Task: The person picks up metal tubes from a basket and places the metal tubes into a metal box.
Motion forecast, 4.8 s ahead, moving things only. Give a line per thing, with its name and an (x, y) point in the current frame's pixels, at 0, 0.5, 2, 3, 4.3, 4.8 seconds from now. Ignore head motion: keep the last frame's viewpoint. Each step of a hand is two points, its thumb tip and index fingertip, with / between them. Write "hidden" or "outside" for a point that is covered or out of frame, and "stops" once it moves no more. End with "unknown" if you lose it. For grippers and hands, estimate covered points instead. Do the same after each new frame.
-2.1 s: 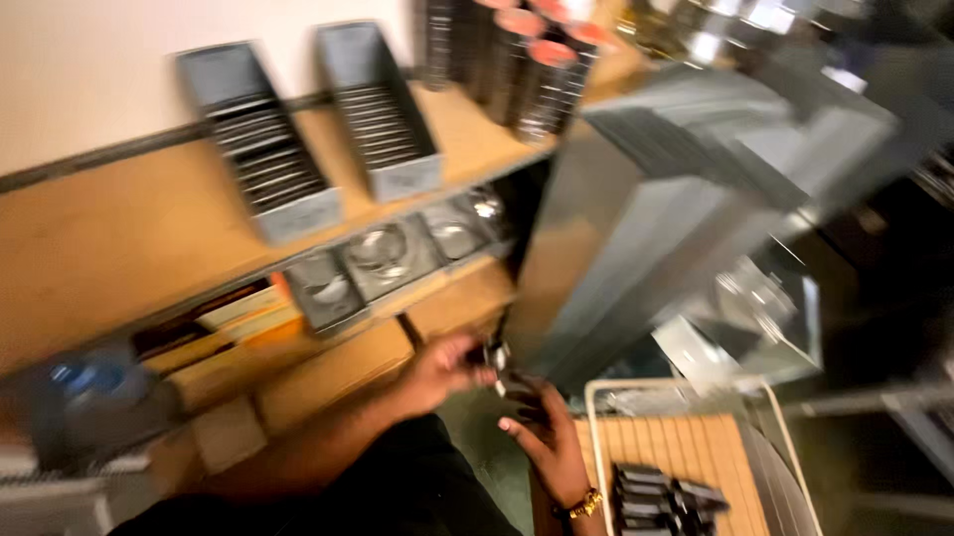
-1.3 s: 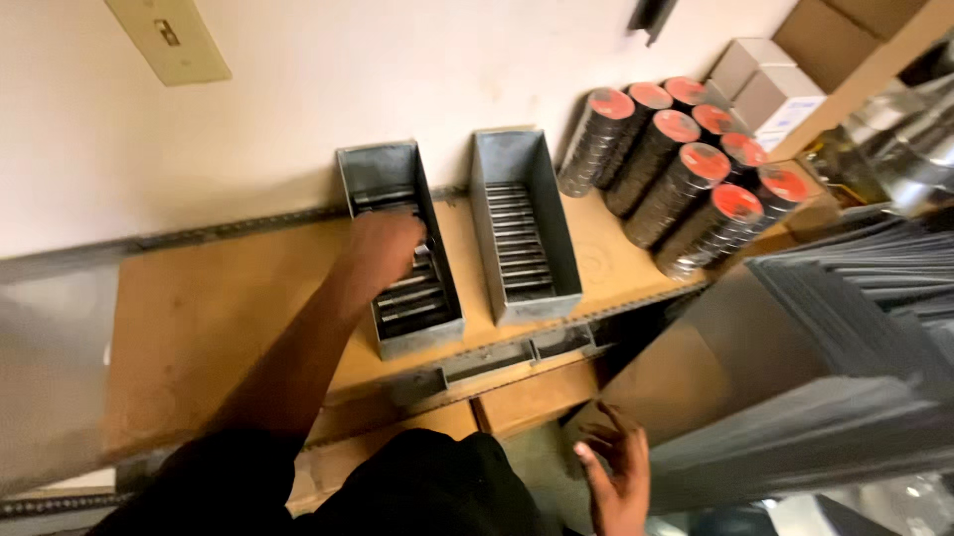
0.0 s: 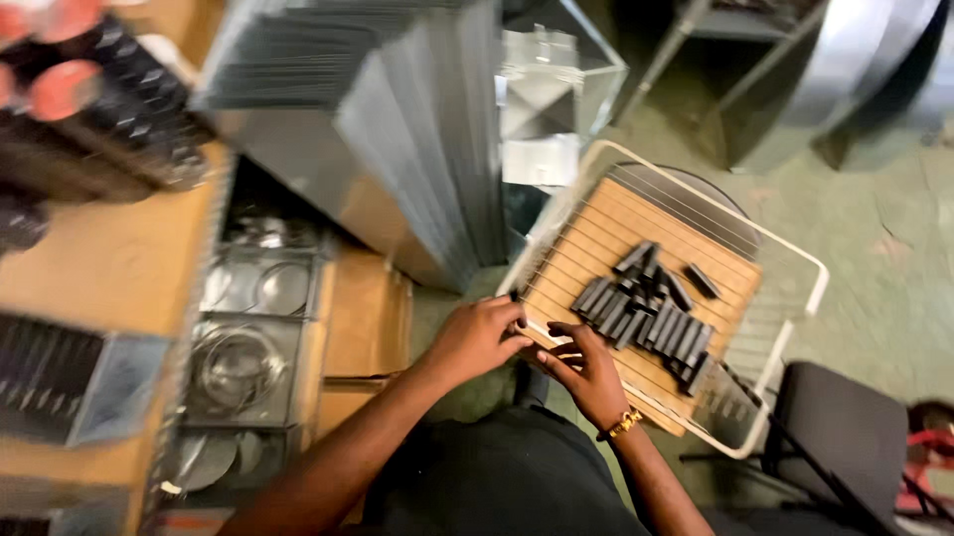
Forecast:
dark metal tube: (587, 293) (607, 284) (230, 378) hidden hidden hidden
left hand: (525, 344)/(521, 329) (613, 298)/(601, 287) (275, 384)/(249, 356) (118, 371)/(114, 372) (577, 375)/(559, 364) (586, 313)/(575, 307)
right hand: (537, 354)/(550, 323) (664, 360)/(677, 344) (381, 374)/(368, 370) (320, 367)/(315, 364) (591, 383)/(591, 372) (688, 396)/(687, 386)

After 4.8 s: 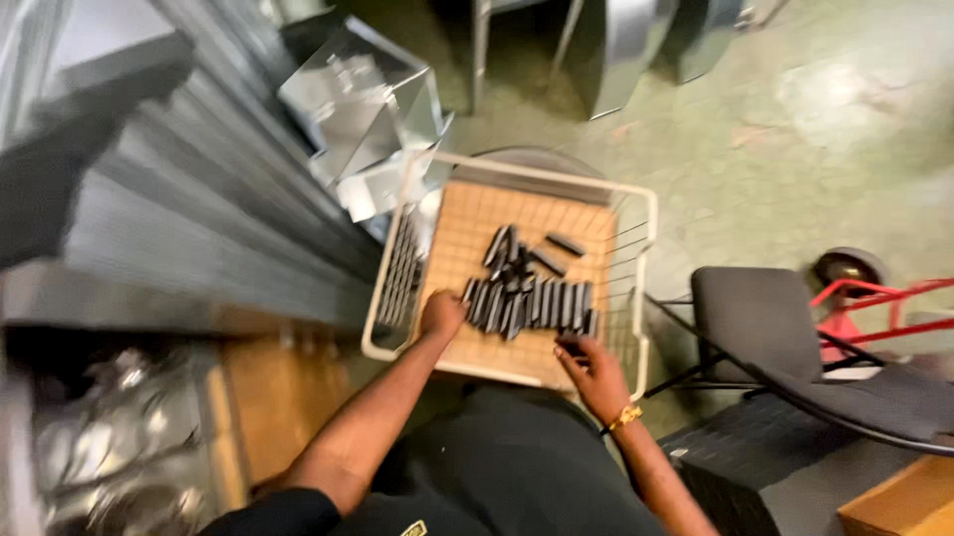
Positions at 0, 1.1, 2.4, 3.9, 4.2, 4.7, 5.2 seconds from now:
dark metal tube: (467, 293) (422, 355) outside hidden hidden hidden hidden
left hand: (470, 303)/(460, 301) (404, 388)/(417, 369) outside (319, 429)/(315, 434) (350, 412)/(346, 424) (335, 433)/(332, 443) (288, 502)/(281, 451)
right hand: (555, 349)/(557, 338) (396, 380)/(404, 357) (197, 465)/(180, 467) (483, 294)/(511, 301) (478, 280)/(507, 282) (488, 268)/(515, 293) (327, 414)/(362, 432)

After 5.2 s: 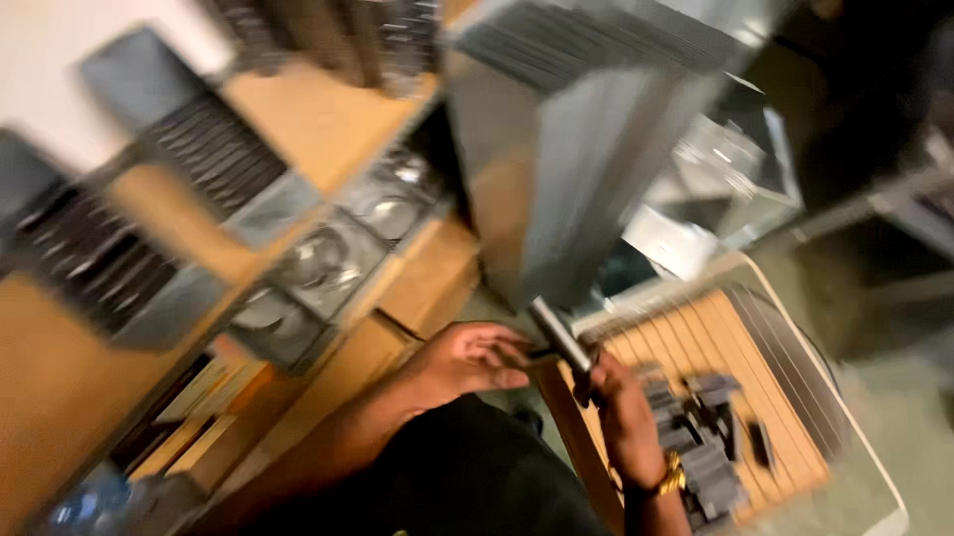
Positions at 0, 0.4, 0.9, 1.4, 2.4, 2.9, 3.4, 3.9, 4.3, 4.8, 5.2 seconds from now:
dark metal tube: (562, 338) (322, 320) (155, 242) hidden hidden hidden hidden hidden hidden hidden hidden
dark metal tube: hidden hidden hidden hidden hidden hidden hidden (542, 345) (114, 270) (132, 261) hidden
left hand: (523, 386)/(535, 348) (316, 335)/(332, 293) (123, 269)/(141, 257) (146, 241)/(146, 230) (618, 399)/(622, 377) (616, 403)/(609, 384) (621, 408)/(612, 382) (543, 367)/(543, 336) (153, 295)/(119, 266) (105, 287)/(106, 272) (74, 269)/(80, 260)
right hand: (604, 370)/(586, 399) (409, 351)/(410, 346) (372, 296)/(375, 290) (418, 311)/(418, 303) (672, 453)/(658, 470) (708, 414)/(723, 439) (707, 422)/(705, 440) (567, 371)/(558, 352) (448, 318)/(443, 285) (397, 279)/(396, 252) (427, 305)/(431, 275)

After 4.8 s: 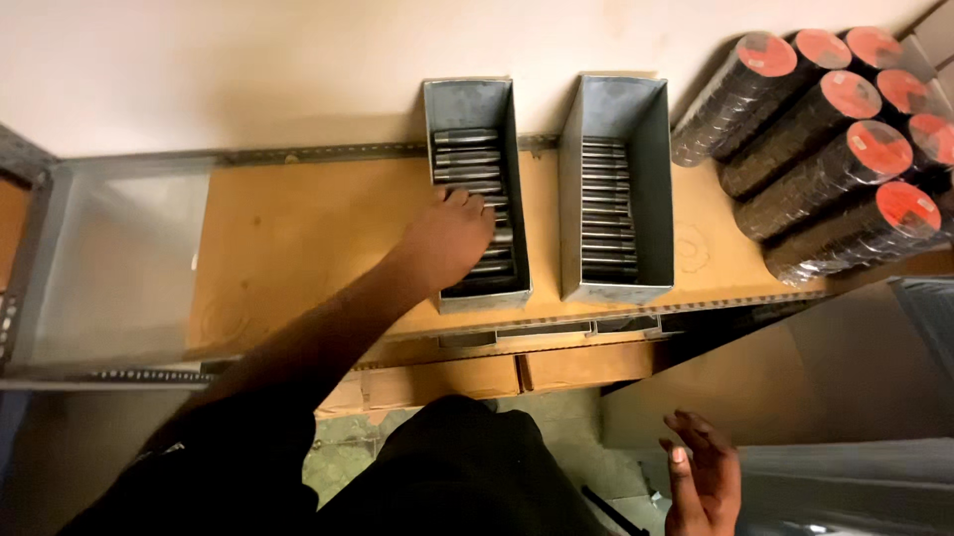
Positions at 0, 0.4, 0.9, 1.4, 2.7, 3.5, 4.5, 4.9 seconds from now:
dark metal tube: hidden hidden hidden hidden outside (492, 244) hidden hidden
left hand: (461, 237)/(472, 229) (464, 216)/(473, 213) outside outside outside (481, 266)/(483, 239) (666, 415)/(654, 396) outside
right hand: (680, 453)/(693, 424) (684, 499)/(701, 471) outside outside outside (662, 455)/(642, 427) outside outside

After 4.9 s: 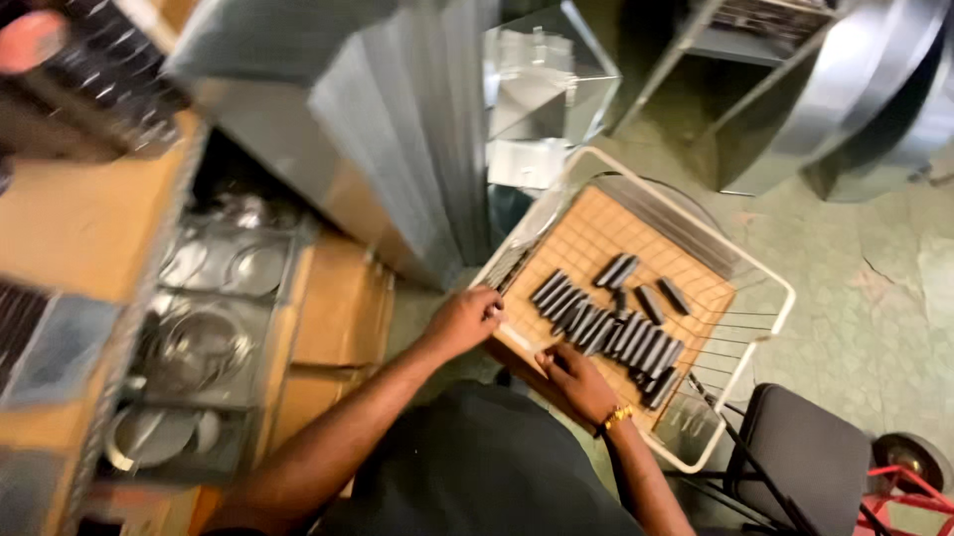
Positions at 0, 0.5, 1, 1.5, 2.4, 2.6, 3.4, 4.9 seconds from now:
dark metal tube: (546, 284) (546, 284) (557, 282) (494, 320) outside (36, 309) hidden hidden
left hand: (499, 317)/(501, 308) (545, 293)/(531, 290) (553, 292)/(547, 297) (478, 340)/(474, 327) outside (54, 331)/(9, 335) (51, 359)/(59, 353) (390, 351)/(374, 337)
right hand: (537, 362)/(540, 357) (643, 368)/(647, 389) (644, 354)/(636, 365) (505, 316)/(504, 302) (301, 333)/(297, 321) (359, 306)/(355, 297) (495, 320)/(487, 321) (560, 323)/(563, 314)

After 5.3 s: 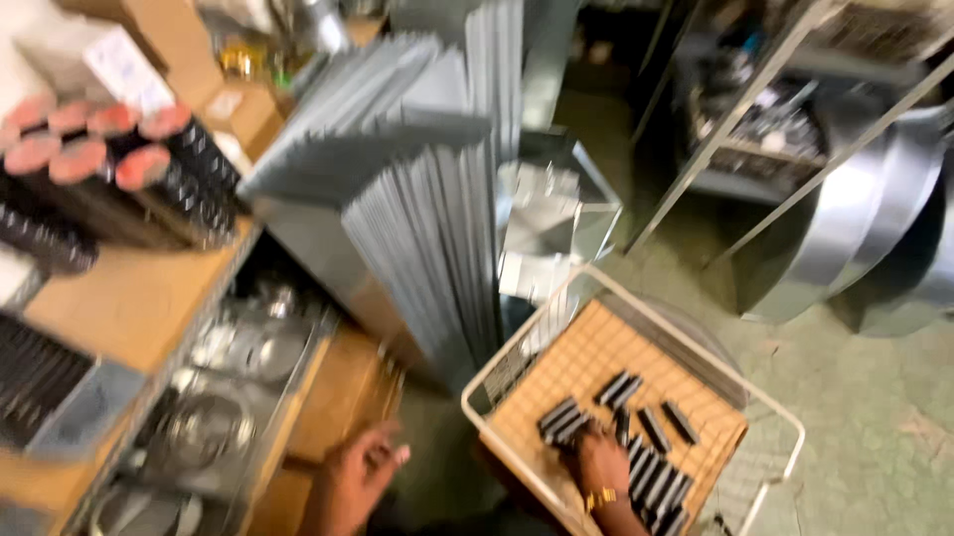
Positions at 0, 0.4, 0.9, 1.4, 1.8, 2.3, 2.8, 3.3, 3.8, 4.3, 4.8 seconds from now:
dark metal tube: (502, 440) (417, 449) (242, 406) (73, 366) hidden hidden hidden hidden hidden hidden hidden
dark metal tube: (556, 411) (556, 411) (556, 411) (556, 411) (556, 411) (556, 411) (556, 411) (556, 411) (544, 416) (496, 458) (301, 427)
left hand: (405, 454)/(399, 433) (398, 456)/(408, 430) (115, 423)/(116, 415) (73, 376)/(53, 386) (63, 379)/(77, 383) (210, 355)/(226, 336) (541, 448)/(535, 434) (546, 432)/(534, 419) (544, 422)/(546, 418) (473, 468)/(481, 450) (319, 445)/(322, 418)
right hand: (578, 451)/(581, 441) (406, 461)/(435, 443) (269, 461)/(284, 408) (271, 441)/(279, 432) (335, 428)/(341, 423) (457, 442)/(468, 449) (612, 522)/outside (605, 534)/outside (606, 518)/outside (481, 455)/(493, 457) (340, 423)/(350, 420)

